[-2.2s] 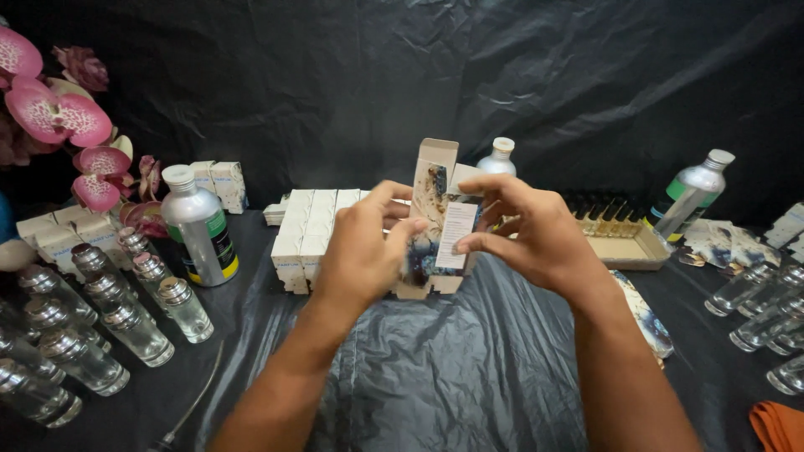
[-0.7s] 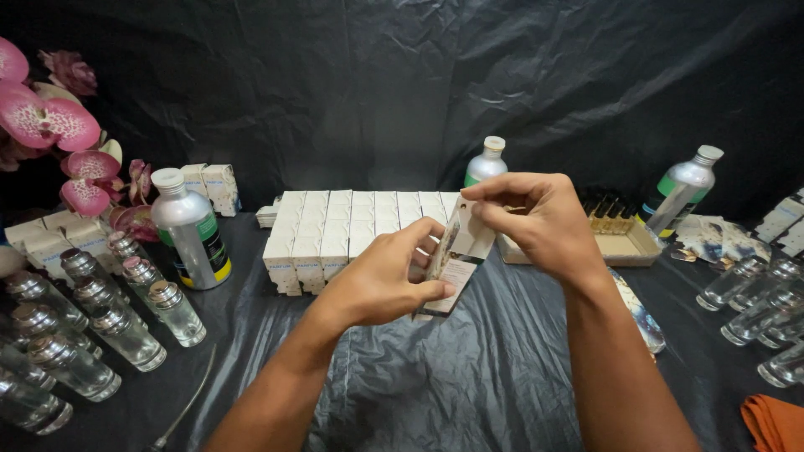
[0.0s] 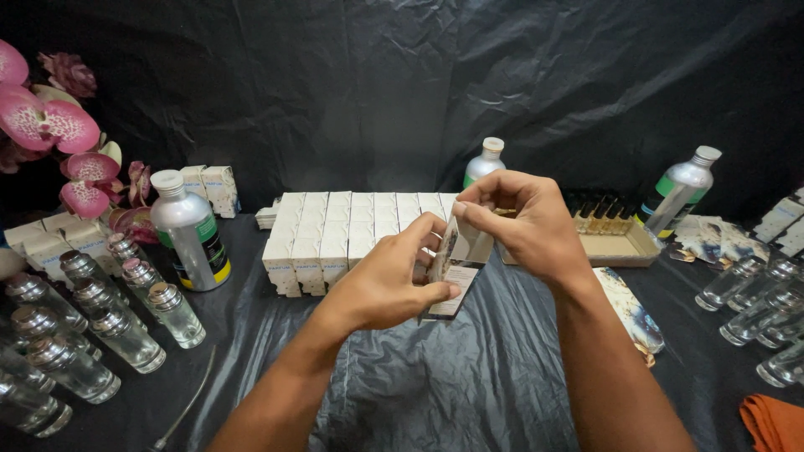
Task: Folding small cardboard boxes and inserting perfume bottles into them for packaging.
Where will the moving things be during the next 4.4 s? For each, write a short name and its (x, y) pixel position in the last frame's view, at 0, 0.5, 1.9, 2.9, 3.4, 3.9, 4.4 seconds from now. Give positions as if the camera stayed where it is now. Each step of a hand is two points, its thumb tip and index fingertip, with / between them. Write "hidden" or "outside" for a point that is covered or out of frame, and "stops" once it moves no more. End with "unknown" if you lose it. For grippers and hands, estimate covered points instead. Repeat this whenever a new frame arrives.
marble-patterned cardboard perfume box: (456, 266) (455, 267) (453, 265) (426, 224) (442, 267) (448, 261) (450, 273)
left hand: (456, 292)/(453, 244) (452, 294)/(451, 248) (451, 293)/(450, 248) (443, 239)/(362, 153) (441, 312)/(441, 253) (455, 292)/(449, 230) (462, 292)/(454, 232)
right hand: (461, 211)/(454, 197) (458, 213)/(453, 199) (474, 212)/(454, 201) (446, 260)/(444, 206) (469, 231)/(454, 197) (466, 207)/(457, 205) (470, 218)/(464, 206)

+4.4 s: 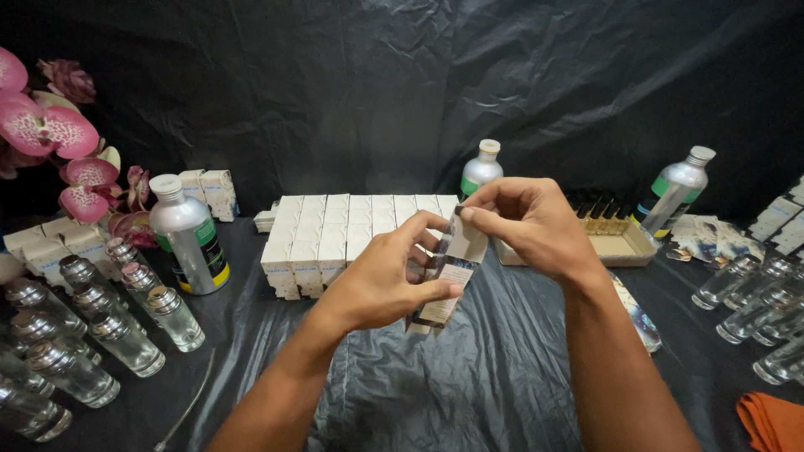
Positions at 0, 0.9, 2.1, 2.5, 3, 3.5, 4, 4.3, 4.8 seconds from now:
marble-patterned cardboard perfume box: (445, 274) (446, 279) (447, 279) (445, 279) (442, 278) (434, 253) (439, 257) (439, 263) (435, 263)
left hand: (456, 292)/(449, 233) (460, 298)/(447, 242) (456, 297)/(446, 240) (455, 296)/(442, 241) (456, 296)/(442, 241) (445, 265)/(417, 200) (453, 264)/(448, 213) (453, 265)/(446, 216) (442, 259)/(421, 204)
right hand: (464, 219)/(458, 207) (456, 217)/(451, 211) (461, 219)/(449, 211) (468, 221)/(454, 211) (459, 238)/(450, 212) (470, 205)/(466, 193) (475, 202)/(465, 186) (464, 200)/(458, 190) (451, 221)/(445, 212)

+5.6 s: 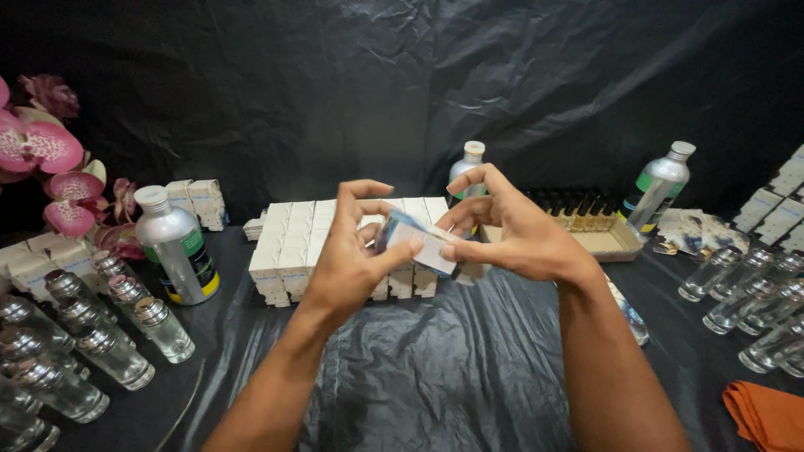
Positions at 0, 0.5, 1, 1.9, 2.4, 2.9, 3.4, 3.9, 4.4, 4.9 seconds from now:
marble-patterned cardboard perfume box: (421, 244) (487, 277) (514, 276) (514, 282) (474, 287) (433, 306) (424, 313) (417, 307) (415, 311) (411, 311)
small perfume bottle with black cap: hidden hidden hidden (539, 223) (499, 206) (439, 283) hidden hidden hidden hidden
left hand: (418, 245)/(384, 193) (491, 304)/(479, 261) (521, 292)/(501, 270) (524, 293)/(504, 267) (482, 300)/(461, 274) (443, 319)/(424, 288) (438, 314)/(419, 286) (424, 309)/(399, 264) (421, 307)/(416, 283) (418, 304)/(405, 290)
right hand: (449, 255)/(449, 191) (475, 267)/(472, 203) (530, 212)/(522, 204) (536, 211)/(533, 203) (529, 194)/(523, 172) (451, 274)/(439, 263) (422, 294)/(426, 294) (436, 270)/(445, 261) (430, 300)/(423, 288) (418, 285)/(420, 284)

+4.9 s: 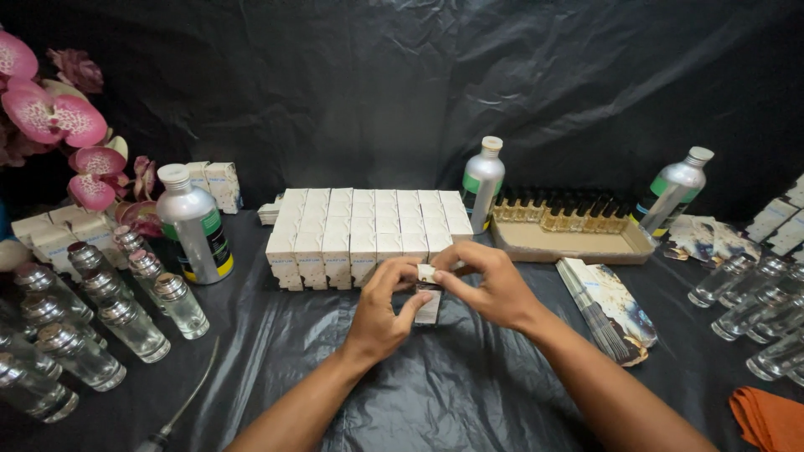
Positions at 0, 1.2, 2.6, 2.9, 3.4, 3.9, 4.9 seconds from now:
marble-patterned cardboard perfume box: (426, 299) (451, 297) (461, 259) (460, 263) (460, 270) stops
marble-patterned cardboard perfume box: (617, 301) (617, 301) (617, 301) (617, 301) (617, 301) (647, 306) (672, 259)
left hand: (432, 292)/(420, 279) (438, 306)/(438, 265) (443, 258)/(442, 236) (491, 269)/(497, 250) (590, 319)/(593, 308) (591, 318)/(594, 319) (645, 308)/(578, 235)
right hand: (433, 274)/(436, 273) (458, 300)/(456, 284) (469, 271)/(467, 242) (499, 261)/(491, 224) (618, 303)/(631, 295) (610, 314)/(628, 307) (598, 281)/(592, 217)

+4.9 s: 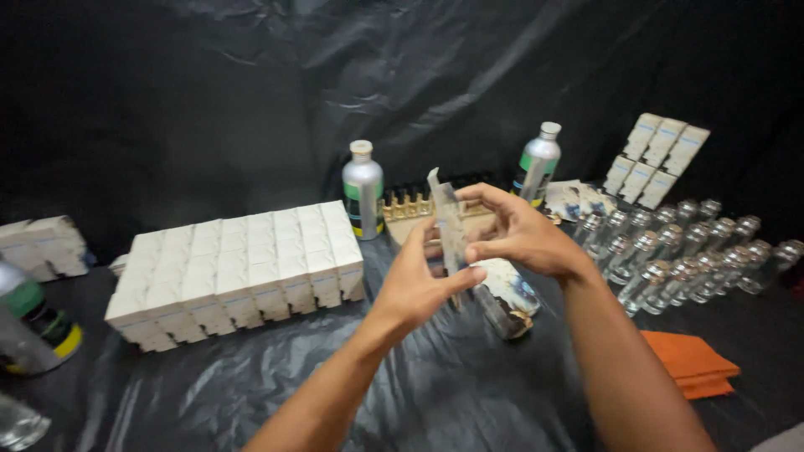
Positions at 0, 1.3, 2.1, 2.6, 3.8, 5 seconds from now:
marble-patterned cardboard perfume box: (451, 236) (251, 230) (256, 233) (262, 227) (266, 238) (284, 260)
left hand: (490, 275)/(439, 220) (282, 223)/(280, 216) (268, 215)/(273, 209) (273, 222)/(270, 222) (265, 232)/(265, 217) (317, 291)/(304, 245)
right hand: (460, 258)/(450, 201) (304, 225)/(303, 208) (307, 221)/(314, 217) (307, 221)/(323, 224) (311, 226)/(319, 212) (321, 191)/(319, 187)

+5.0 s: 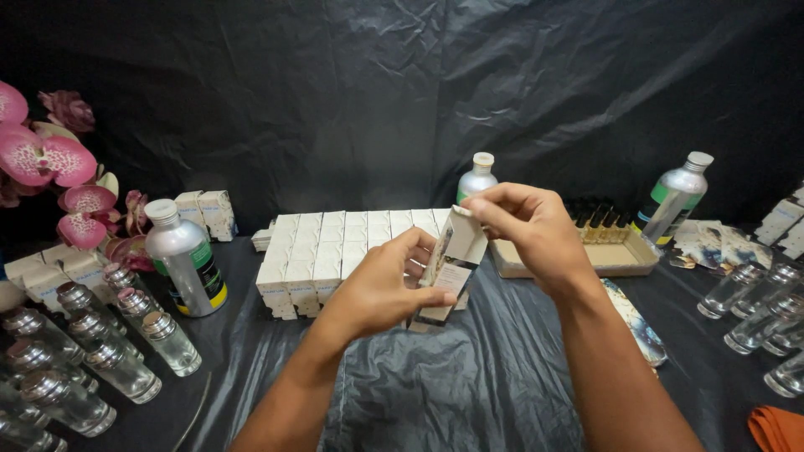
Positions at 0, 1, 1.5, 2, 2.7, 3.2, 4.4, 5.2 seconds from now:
marble-patterned cardboard perfume box: (448, 270) (452, 286) (454, 288) (454, 289) (453, 290) (430, 240) (457, 273) (452, 291)
left hand: (453, 303)/(439, 253) (461, 311)/(444, 264) (463, 308)/(443, 263) (462, 310)/(445, 264) (464, 313)/(445, 266) (442, 252)/(412, 215) (450, 306)/(449, 255) (460, 306)/(446, 260)
right hand: (469, 205)/(464, 199) (460, 233)/(451, 220) (455, 237)/(451, 225) (453, 234)/(449, 224) (458, 252)/(446, 229) (450, 288)/(444, 223) (475, 222)/(471, 216) (472, 231)/(459, 220)

